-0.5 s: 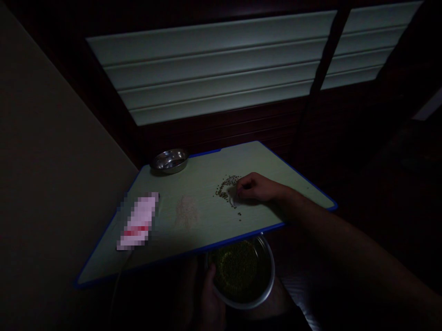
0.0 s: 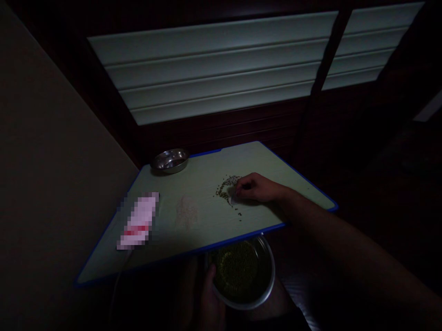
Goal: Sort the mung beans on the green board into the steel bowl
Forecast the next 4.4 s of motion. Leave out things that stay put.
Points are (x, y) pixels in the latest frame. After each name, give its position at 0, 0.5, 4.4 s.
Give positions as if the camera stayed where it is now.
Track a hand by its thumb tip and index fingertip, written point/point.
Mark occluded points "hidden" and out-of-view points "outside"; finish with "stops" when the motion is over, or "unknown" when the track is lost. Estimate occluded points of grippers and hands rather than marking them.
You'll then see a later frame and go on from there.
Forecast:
small clear plastic spoon: (233, 195) (233, 195) (230, 186)

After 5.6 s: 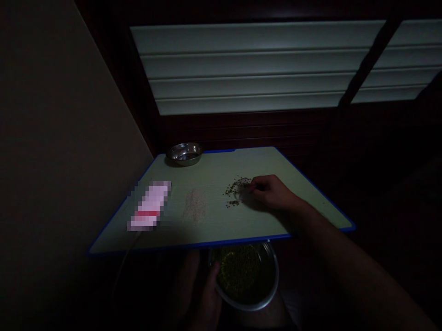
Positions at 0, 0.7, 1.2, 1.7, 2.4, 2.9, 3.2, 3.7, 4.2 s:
small clear plastic spoon: (246, 188) (246, 195) (244, 194) (242, 196) (240, 193) (241, 196) (239, 196) (237, 196) (232, 197)
right hand: (251, 194)/(250, 195) (252, 199)/(253, 200) (249, 200)/(250, 201) (244, 204)/(245, 204) (243, 202)/(245, 202) (244, 205)/(244, 204) (240, 205)/(243, 205) (239, 204)/(242, 204) (234, 203)/(236, 204)

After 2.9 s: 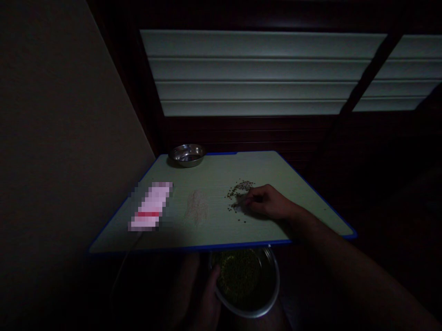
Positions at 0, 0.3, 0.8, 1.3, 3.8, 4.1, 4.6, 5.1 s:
small clear plastic spoon: (242, 200) (241, 199) (239, 200) (233, 200) (246, 197) (242, 202) (242, 205) (248, 204)
left hand: (215, 264)/(210, 248) (217, 262)/(209, 246) (218, 261)/(206, 245) (216, 263)/(206, 247) (213, 262)/(200, 243) (213, 263)/(199, 243) (214, 262)/(202, 243) (214, 262)/(203, 242)
right hand: (245, 208)/(246, 208) (242, 209)/(244, 209) (241, 207)/(243, 208) (236, 206)/(238, 207) (253, 202)/(249, 201) (249, 206)/(244, 207) (250, 209)/(247, 211) (255, 208)/(253, 211)

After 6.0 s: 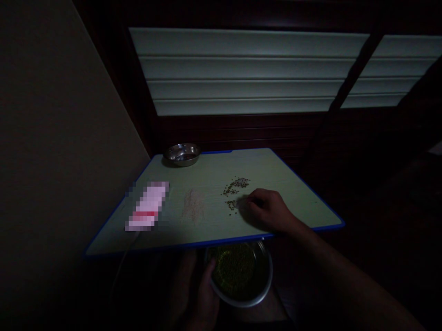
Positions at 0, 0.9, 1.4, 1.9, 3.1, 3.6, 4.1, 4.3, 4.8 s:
left hand: (214, 259)/(200, 239) (213, 257)/(201, 240) (212, 259)/(199, 241) (212, 258)/(198, 240) (212, 257)/(213, 246) (211, 257)/(206, 245) stops
right hand: (249, 203)/(248, 207) (247, 206)/(245, 210) (247, 204)/(244, 207) (247, 203)/(244, 207) (245, 204)/(242, 208) (245, 205)/(241, 207) (242, 206)/(238, 208) (243, 206)/(239, 208) (245, 205)/(243, 210)

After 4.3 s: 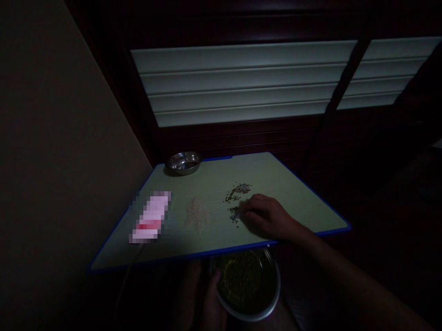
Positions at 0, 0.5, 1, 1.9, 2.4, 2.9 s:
small clear plastic spoon: (238, 211) (241, 210) (239, 212) (234, 221) (235, 238) (244, 201)
left hand: (217, 268)/(215, 256) (217, 268)/(213, 256) (218, 269)/(217, 256) (215, 268)/(204, 252) (214, 267)/(211, 254) (217, 267)/(203, 250)
right hand: (246, 213)/(242, 215) (248, 212)/(246, 217) (246, 214)/(242, 218) (242, 220)/(242, 224) (245, 241)/(244, 244) (250, 202)/(248, 205)

